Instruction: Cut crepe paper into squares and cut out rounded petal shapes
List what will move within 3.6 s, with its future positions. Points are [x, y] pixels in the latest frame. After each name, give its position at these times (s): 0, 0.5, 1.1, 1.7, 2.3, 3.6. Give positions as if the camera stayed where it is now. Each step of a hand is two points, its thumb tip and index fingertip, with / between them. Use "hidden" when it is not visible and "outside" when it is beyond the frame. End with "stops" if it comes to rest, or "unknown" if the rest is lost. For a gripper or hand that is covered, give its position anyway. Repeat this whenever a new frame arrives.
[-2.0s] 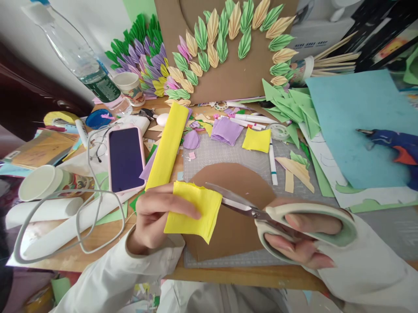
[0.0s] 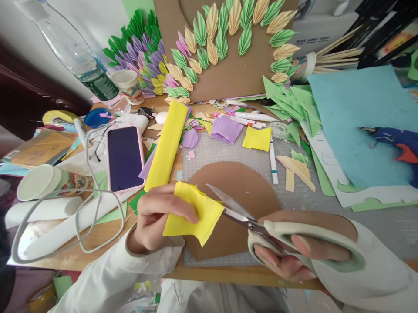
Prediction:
white-handled scissors: [263, 231] [262, 226] [258, 199] [280, 186] [312, 161] hidden
small folded yellow crepe square: [194, 214] [192, 213] [193, 207] [235, 188] [265, 132] [255, 143]
folded yellow crepe paper roll: [167, 145] [167, 145] [167, 145] [167, 145] [167, 145] [128, 140]
left hand: [186, 221]/[201, 227] [184, 220]/[198, 226] [177, 204]/[199, 212] [224, 187]/[218, 160] [253, 135]/[259, 115] [138, 139]/[137, 137]
right hand: [309, 249]/[284, 265] [271, 255]/[280, 250] [264, 213]/[270, 228] [252, 185]/[258, 186] [285, 166]/[288, 179] unknown

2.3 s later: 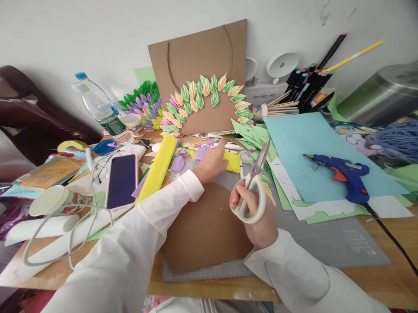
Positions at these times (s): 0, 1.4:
small folded yellow crepe square: [231, 160] [218, 168]
folded yellow crepe paper roll: [158, 168] [136, 165]
left hand: [226, 162]/[230, 147] [137, 166]/[136, 164]

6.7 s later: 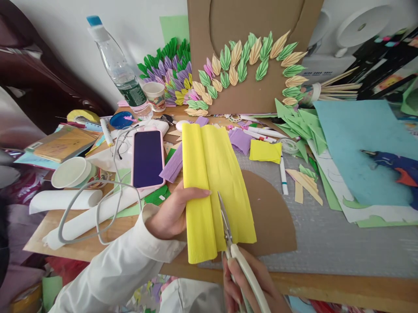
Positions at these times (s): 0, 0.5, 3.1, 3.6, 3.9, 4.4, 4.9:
white-handled scissors: hidden [232, 250] hidden hidden hidden [240, 241] [240, 241]
folded yellow crepe paper roll: [201, 191] [201, 192] [205, 216] [204, 217] [205, 218] stops
left hand: [212, 193]/[212, 169] [213, 193]/[215, 172] [217, 190]/[221, 180] [216, 190]/[219, 181] [218, 192]/[221, 185] stops

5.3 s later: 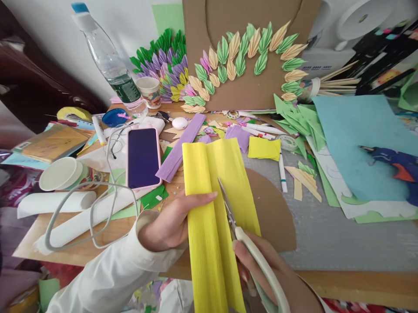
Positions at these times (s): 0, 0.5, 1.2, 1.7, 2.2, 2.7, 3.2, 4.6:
white-handled scissors: [237, 231] [237, 225] [246, 230] [303, 194] [284, 193] [264, 254] [246, 248] [234, 219]
folded yellow crepe paper roll: [206, 224] [207, 225] [207, 224] [209, 229] [207, 233] [205, 238] [206, 238] [210, 239]
left hand: [217, 196]/[224, 194] [218, 198]/[224, 196] [216, 196]/[224, 188] [224, 208]/[231, 197] [218, 178]/[219, 171] [214, 181]/[217, 173] [213, 186]/[218, 180] [217, 190]/[229, 191]
right hand: [233, 235]/[240, 265] [229, 228]/[241, 257] [242, 234]/[242, 261] [271, 202]/[275, 206] [252, 199]/[263, 203] [269, 271]/[260, 284] [242, 259]/[246, 285] [227, 218]/[230, 244]

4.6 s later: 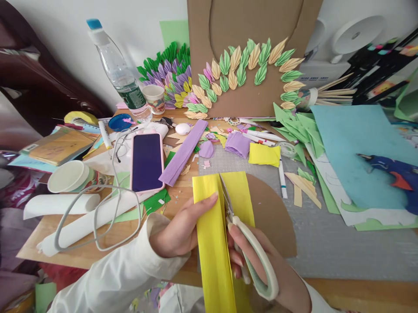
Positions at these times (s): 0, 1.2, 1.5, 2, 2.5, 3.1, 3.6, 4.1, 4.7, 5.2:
white-handled scissors: [235, 223] [267, 231] [276, 238] [270, 235] [267, 229] [266, 232] [265, 232] [270, 232] [329, 223] [328, 190]
folded yellow crepe paper roll: [212, 243] [186, 244] [171, 151] [189, 144] [212, 89] [214, 123] [220, 119] [215, 127] stops
long yellow crepe strip: [240, 213] [240, 213] [240, 213] [240, 213] [240, 213] [240, 213] [240, 213] [240, 213] [239, 252] [238, 254]
long purple crepe strip: [184, 152] [184, 152] [184, 152] [184, 152] [199, 133] [213, 116] [217, 113] [204, 119] stops
left hand: [219, 195]/[231, 196] [200, 168]/[200, 182] [199, 118]/[189, 109] [196, 138]/[191, 132] [182, 107]/[186, 100] [198, 116]/[195, 107] [201, 119]/[199, 110] [220, 143]/[213, 136] [245, 207]/[242, 196] [231, 191]/[233, 180]
right hand: [228, 223]/[232, 249] [255, 231]/[254, 250] [263, 233]/[259, 254] [258, 231]/[255, 252] [259, 230]/[252, 252] [255, 232]/[254, 253] [256, 233]/[253, 252] [257, 232]/[253, 251] [306, 220]/[303, 231] [321, 197]/[318, 180]

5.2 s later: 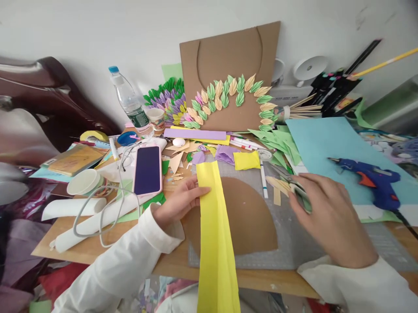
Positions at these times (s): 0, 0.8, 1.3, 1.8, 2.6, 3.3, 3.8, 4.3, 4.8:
long yellow crepe strip: [216, 237] [220, 214] [226, 206] [228, 203] [234, 209] [234, 210] [234, 217] [219, 230] [222, 239]
left hand: [214, 189]/[218, 181] [225, 219]/[234, 198] [221, 200]/[228, 205] [219, 199]/[212, 218] [219, 207]/[215, 220] [218, 202]/[219, 212] [218, 201]/[218, 219] [223, 208]/[216, 220] [221, 203]/[219, 217]
right hand: [290, 193]/[287, 179] [232, 202]/[231, 206] [236, 201]/[234, 195] [245, 188]/[244, 197] [251, 190]/[252, 203] [253, 192]/[250, 200] [252, 190]/[251, 200] [233, 204]/[236, 219] [232, 202]/[242, 222]

